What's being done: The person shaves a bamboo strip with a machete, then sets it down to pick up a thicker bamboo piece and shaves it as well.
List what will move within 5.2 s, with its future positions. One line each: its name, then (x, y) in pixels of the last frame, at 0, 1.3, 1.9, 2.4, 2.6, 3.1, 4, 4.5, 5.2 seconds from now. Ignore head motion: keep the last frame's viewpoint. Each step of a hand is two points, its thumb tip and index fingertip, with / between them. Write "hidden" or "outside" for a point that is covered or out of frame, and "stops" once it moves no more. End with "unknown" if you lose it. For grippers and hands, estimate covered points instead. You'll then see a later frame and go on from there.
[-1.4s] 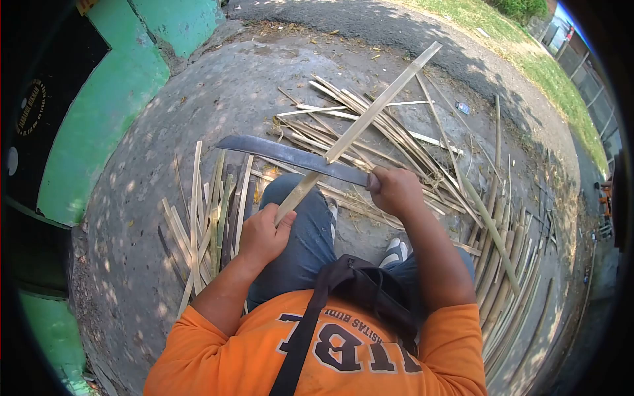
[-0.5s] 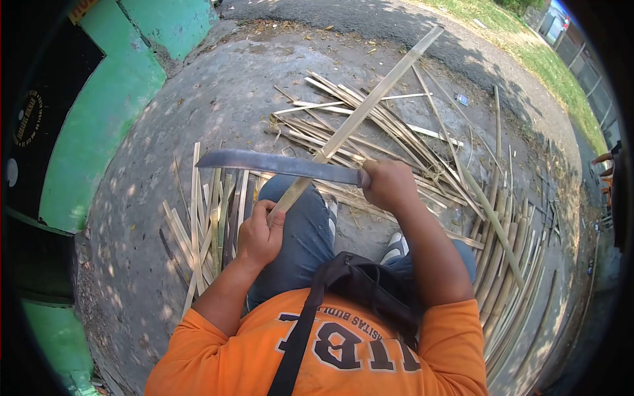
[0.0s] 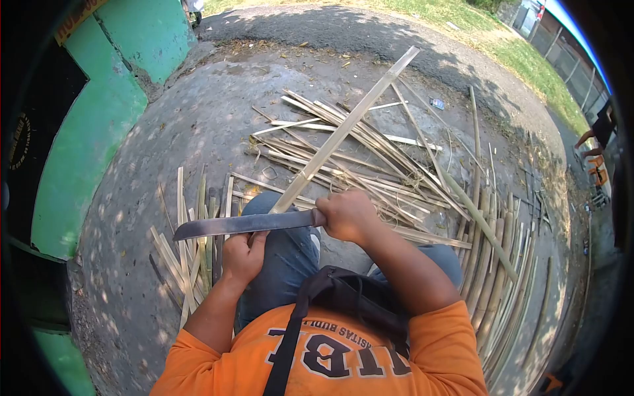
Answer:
machete: (266, 222) (262, 222) (260, 209) (258, 215) (289, 152) (264, 199) (285, 154) (305, 133) (321, 123)
long flat bamboo strip: (325, 152) (329, 145) (318, 155) (315, 158) (309, 149) (316, 155) (317, 149) stops
right hand: (325, 217)/(327, 212) (325, 218)/(326, 212) (330, 207)/(331, 204) (322, 219)/(325, 212) (349, 185)/(352, 185) (332, 203)/(334, 198) (345, 186)/(352, 184) (364, 171)/(368, 171) (373, 165)/(376, 163)

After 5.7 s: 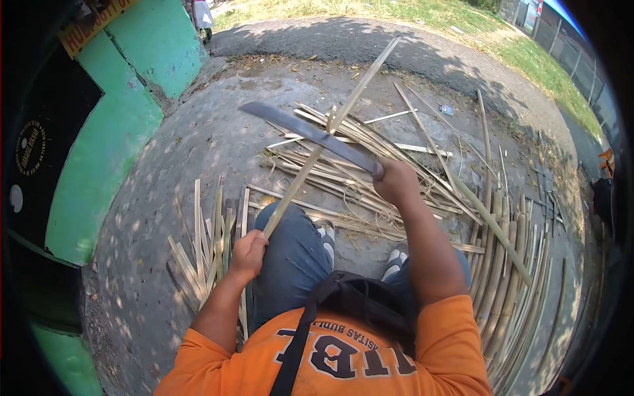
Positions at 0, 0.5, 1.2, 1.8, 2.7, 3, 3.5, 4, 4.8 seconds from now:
machete: (319, 137) (425, 99) (456, 100) (501, 114) (518, 152) (517, 151) (517, 159) (499, 153) (497, 144)
long flat bamboo strip: (319, 150) (332, 151) (341, 149) (362, 161) (358, 204) (357, 204) (350, 205) (335, 209) (336, 208)
left hand: (262, 237)/(266, 245) (265, 237)/(269, 245) (269, 244)/(268, 246) (255, 252)/(255, 257) (245, 270)/(241, 271) (253, 273)/(243, 269) (249, 271)/(233, 267) (246, 269)/(229, 263) (246, 275)/(230, 270)
right hand: (376, 170)/(380, 170) (411, 154)/(417, 164) (425, 144)/(426, 152) (464, 139)/(460, 138) (487, 148)/(488, 146) (488, 147)/(488, 146) (496, 147)/(490, 150) (473, 144)/(471, 142) (472, 141)/(466, 139)

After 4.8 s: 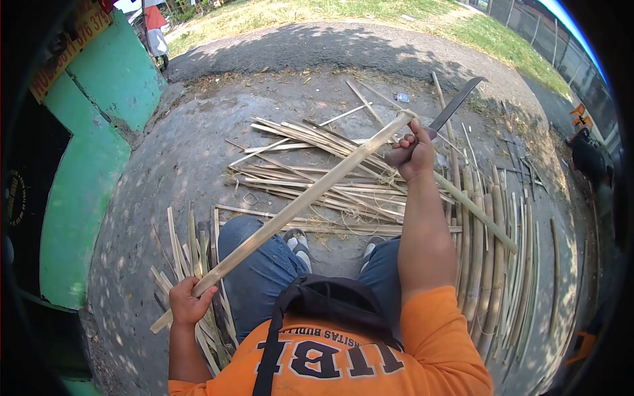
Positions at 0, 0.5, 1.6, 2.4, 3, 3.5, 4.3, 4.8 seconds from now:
machete: (442, 120) (453, 130) (446, 119) (439, 118) (437, 118) (451, 134) (254, 189) (255, 186)
long flat bamboo strip: (287, 214) (281, 225) (294, 216) (293, 213) (283, 221) (269, 228) (273, 179) (272, 181)
left hand: (214, 290)/(200, 288) (209, 296)/(194, 295) (220, 294)/(206, 292) (219, 291)/(206, 290) (219, 291)/(204, 290) (211, 294)/(197, 295) (249, 240)/(237, 244) (249, 241)/(237, 244)
right hand: (414, 122)/(409, 121) (427, 125)/(425, 126) (418, 121)/(418, 122) (413, 123)/(409, 119) (411, 123)/(411, 125) (426, 124)/(425, 126) (311, 201)/(314, 195) (318, 191)/(321, 190)

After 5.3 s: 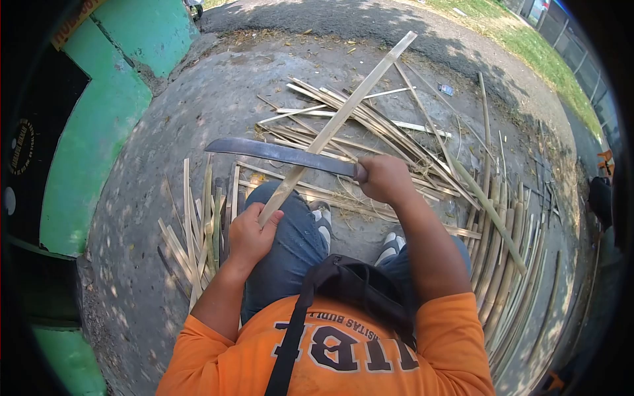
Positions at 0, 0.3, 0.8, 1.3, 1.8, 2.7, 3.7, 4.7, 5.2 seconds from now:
machete: (293, 156) (320, 124) (323, 125) (294, 151) (298, 148) (322, 111) (334, 111) (304, 135) (343, 110)
right hand: (362, 173)/(363, 171) (381, 161)/(383, 159) (388, 151)/(390, 156) (368, 166)/(371, 167) (371, 164)/(374, 165) (379, 157)/(381, 157) (388, 154)/(390, 153) (369, 169)/(372, 166) (391, 156)/(391, 153)

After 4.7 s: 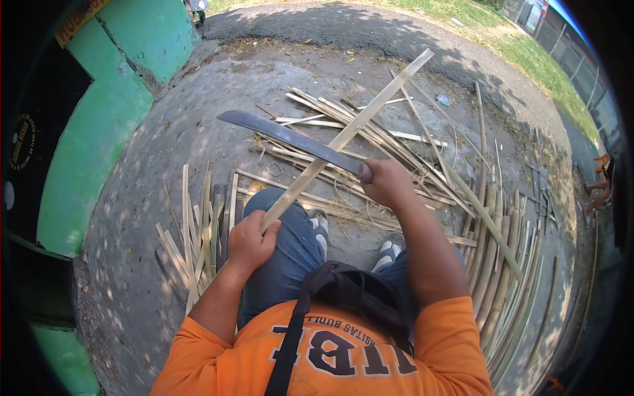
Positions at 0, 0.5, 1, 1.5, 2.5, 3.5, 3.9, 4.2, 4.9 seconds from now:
machete: (303, 144) (341, 120) (300, 152) (282, 181) (306, 149) (349, 113) (291, 190) (351, 116) (368, 107)
right hand: (365, 177)/(368, 174) (387, 164)/(387, 162) (367, 171)/(370, 172) (353, 188)/(354, 186) (372, 170)/(376, 170) (392, 163)/(394, 161) (362, 190)/(361, 188) (394, 164)/(396, 161) (400, 158)/(404, 158)

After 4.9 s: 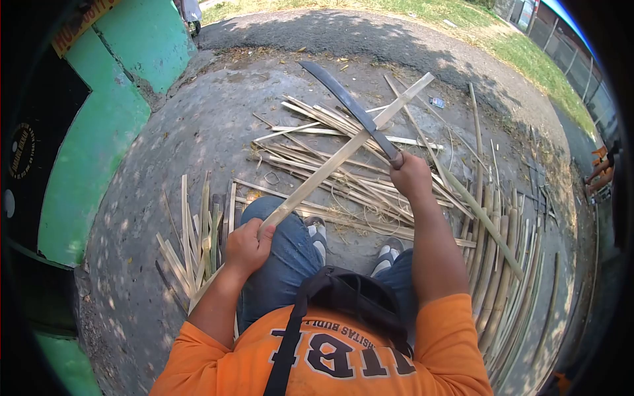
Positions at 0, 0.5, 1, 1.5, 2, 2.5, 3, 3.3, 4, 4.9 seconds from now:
machete: (360, 114) (316, 141) (286, 176) (413, 97) (297, 180) (302, 153) (378, 98) (447, 104) (466, 133) (457, 130)
long flat bamboo strip: (319, 176) (317, 168) (318, 165) (321, 178) (324, 169) (324, 161) (323, 157) (332, 141) (358, 160) (355, 153)
right hand: (393, 163)/(397, 163) (376, 171)/(378, 172) (355, 190)/(354, 186) (414, 150)/(419, 153) (366, 189)/(365, 186) (367, 184)/(368, 181) (400, 154)/(409, 156) (417, 135)/(417, 142) (439, 133)/(435, 119) (432, 134)/(430, 135)

